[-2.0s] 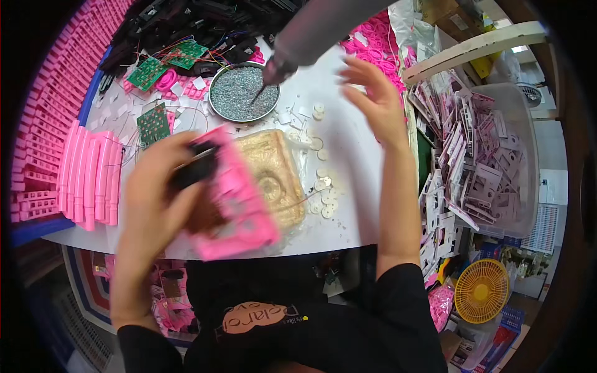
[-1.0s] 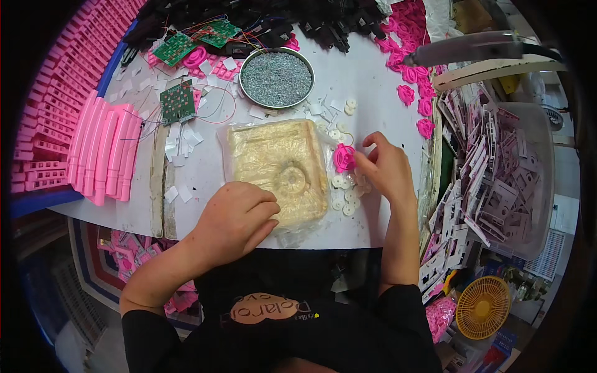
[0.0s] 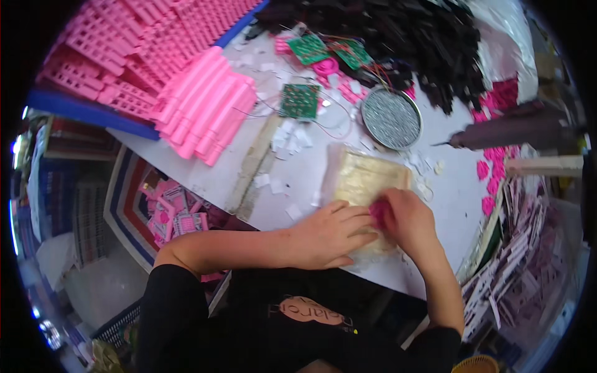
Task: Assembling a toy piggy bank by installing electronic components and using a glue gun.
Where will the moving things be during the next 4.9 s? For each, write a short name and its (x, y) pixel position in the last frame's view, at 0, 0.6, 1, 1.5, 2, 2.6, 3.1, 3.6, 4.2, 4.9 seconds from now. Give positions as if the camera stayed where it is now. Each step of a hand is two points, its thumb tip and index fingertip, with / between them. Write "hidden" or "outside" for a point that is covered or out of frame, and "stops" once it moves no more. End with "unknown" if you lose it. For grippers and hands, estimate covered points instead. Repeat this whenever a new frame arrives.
pink plastic panel frame: (185, 86) (182, 61) (371, 241) (328, 173) (405, 234) (376, 197) (363, 202) (349, 195) (347, 206) (388, 187)
printed cartoon faceplate: hidden hidden hidden (493, 288) (396, 247) (346, 211) (342, 209) (340, 209) (343, 222) (378, 201)
left hand: (350, 264)/(374, 236) (159, 115)/(143, 87) (337, 237)/(341, 187) (298, 194)/(299, 153) (375, 235)/(377, 206) (332, 218)/(315, 156) (333, 215)/(310, 156) (294, 168)/(298, 153) (313, 167)/(328, 172) (343, 194)/(344, 184)
right hand: (385, 214)/(383, 198) (387, 243)/(401, 219) (387, 289)/(383, 242) (497, 291)/(503, 288) (418, 239)/(430, 212) (367, 233)/(365, 201) (355, 247)/(360, 201) (360, 244)/(361, 202) (354, 270)/(360, 220) (391, 228)/(394, 206)

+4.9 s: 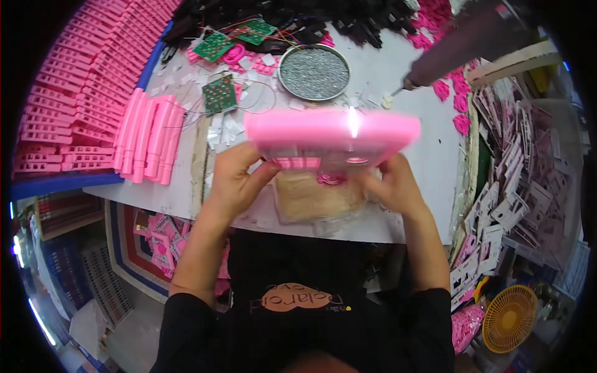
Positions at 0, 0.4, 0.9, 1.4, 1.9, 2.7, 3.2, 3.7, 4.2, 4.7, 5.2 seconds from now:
grey electric screwdriver: (462, 47) (462, 47) (462, 47) (462, 47) (462, 47) (462, 47) (462, 47) (462, 47) (462, 47) (462, 47) (455, 90)
pink plastic panel frame: (331, 140) (321, 171) (315, 163) stops
small white plastic disc: hidden hidden hidden hidden (334, 199) (332, 181) (331, 171) stops
left hand: (278, 163)/(279, 152) (277, 190)/(294, 168) (284, 213)/(294, 191) (302, 218)/(310, 204) (322, 219)/(319, 220) (304, 123)/(298, 127) (319, 68)/(313, 67) (308, 75)/(304, 72) (307, 76)/(309, 77) (311, 75)/(306, 75) (327, 106)/(326, 101)
right hand: (350, 180)/(346, 156) (351, 172)/(340, 141) (386, 149)/(386, 129) (378, 173)/(379, 164) (342, 199)/(343, 188) (336, 167)/(340, 163) (335, 166)/(339, 159) (339, 190)/(336, 168) (340, 195)/(338, 170) (481, 104)/(487, 89) (419, 101)/(404, 36)

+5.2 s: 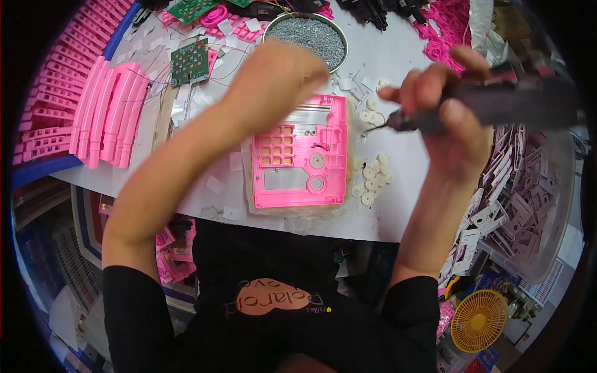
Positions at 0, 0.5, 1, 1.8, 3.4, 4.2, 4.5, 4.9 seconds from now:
grey electric screwdriver: (490, 104) (484, 228) (469, 195) (421, 177) (460, 197) (418, 181) (412, 177) (450, 266)
left hand: (321, 84)/(320, 78) (315, 191)/(313, 184) (292, 93)/(287, 76) (305, 180)/(302, 172) (310, 171)/(309, 165) (310, 166)/(310, 163) (312, 166)/(313, 161) (304, 193)/(309, 186)
right hand: (454, 108)/(447, 26) (399, 262)/(444, 194) (383, 190)/(415, 146) (329, 163)/(350, 143) (369, 174)/(396, 144) (327, 156)/(346, 145) (326, 154)/(344, 137) (384, 245)/(414, 195)

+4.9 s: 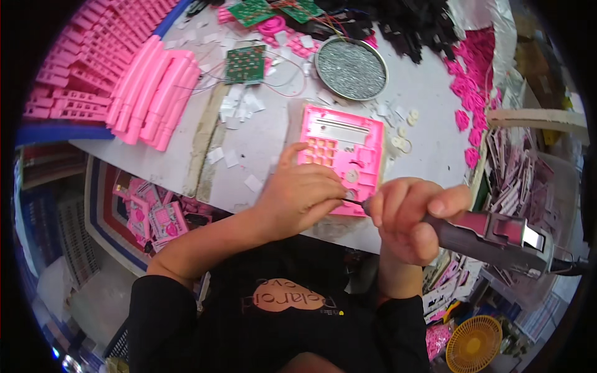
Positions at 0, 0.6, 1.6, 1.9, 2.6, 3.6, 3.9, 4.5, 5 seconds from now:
grey electric screwdriver: (471, 233) (509, 182) (514, 73) stops
pink keypad button sheet: (227, 15) (227, 15) (271, 129) (308, 183) (322, 165) (315, 154) (316, 155) (317, 158) (319, 160)
green and brown wired circuit board: (244, 65) (244, 65) (244, 65) (244, 65) (244, 65) (231, 33) (293, 154) (297, 155) (215, 138)
left hand: (335, 202)/(341, 196) (213, 66)/(209, 53) (261, 134)/(284, 101) (290, 187)/(321, 159) (247, 105)/(243, 71) (204, 33)/(206, 21) (241, 174)/(263, 170) (269, 174)/(268, 145) (179, 139)/(217, 106)
right hand: (415, 240)/(439, 204) (468, 156)/(485, 141) (367, 187)/(388, 153) (319, 196)/(330, 168) (330, 166)/(331, 154) (320, 186)/(326, 151) (325, 158)/(300, 153) (293, 180)/(289, 149) (313, 161)/(317, 125)

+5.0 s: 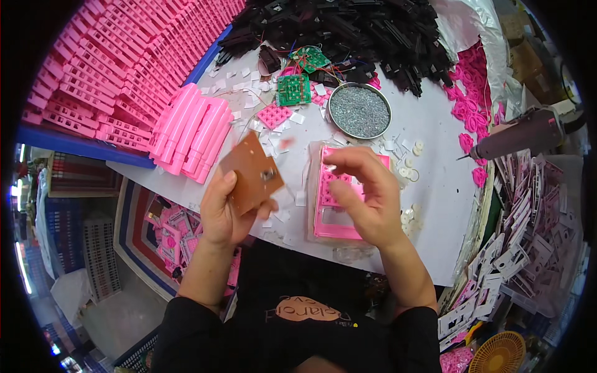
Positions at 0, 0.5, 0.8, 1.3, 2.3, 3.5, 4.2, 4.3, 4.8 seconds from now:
grey electric screwdriver: (518, 135) (518, 135) (518, 135) (518, 135) (518, 135) (518, 135) (518, 135) (518, 135) (442, 134)
green and brown wired circuit board: (251, 173) (259, 169) (270, 172) (297, 216) (344, 189) (339, 188) stops
left hand: (223, 171)/(252, 148) (236, 167)/(259, 155) (244, 169)/(269, 153) (281, 214)/(286, 206) (317, 266)/(318, 216) (328, 237)/(336, 206) (353, 105)/(344, 100) (359, 102)/(348, 99) (332, 223)/(325, 219)
right hand: (328, 190)/(329, 162) (322, 193)/(317, 173) (298, 196)/(285, 179) (383, 272)/(378, 263) (351, 184)/(341, 168) (333, 230)/(341, 196) (418, 171)/(427, 144) (489, 116)/(500, 93) (395, 143)/(403, 107)

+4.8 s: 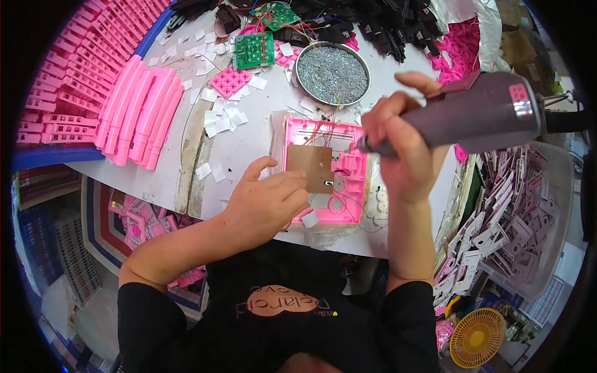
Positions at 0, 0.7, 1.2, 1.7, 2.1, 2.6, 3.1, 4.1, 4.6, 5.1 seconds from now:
grey electric screwdriver: (457, 117) (425, 152) (413, 154) (453, 206) (423, 198) (395, 221) (427, 207) (386, 156) (444, 88) (444, 88)
left hand: (302, 204)/(294, 201) (303, 206)/(298, 201) (308, 203)/(301, 194) (316, 194)/(316, 186) (317, 69)/(316, 65) (333, 92)/(324, 87) (296, 192)/(297, 185) (306, 238)/(299, 213) (304, 212)/(300, 204) (302, 197)/(301, 190)
right hand: (386, 117)/(396, 72) (345, 139)/(361, 128) (336, 145)/(358, 134) (389, 216)/(399, 174) (344, 193)/(359, 168) (310, 203)/(331, 191) (348, 214)/(359, 183) (289, 148)/(312, 137) (321, 159)/(346, 97) (318, 189)/(319, 184)

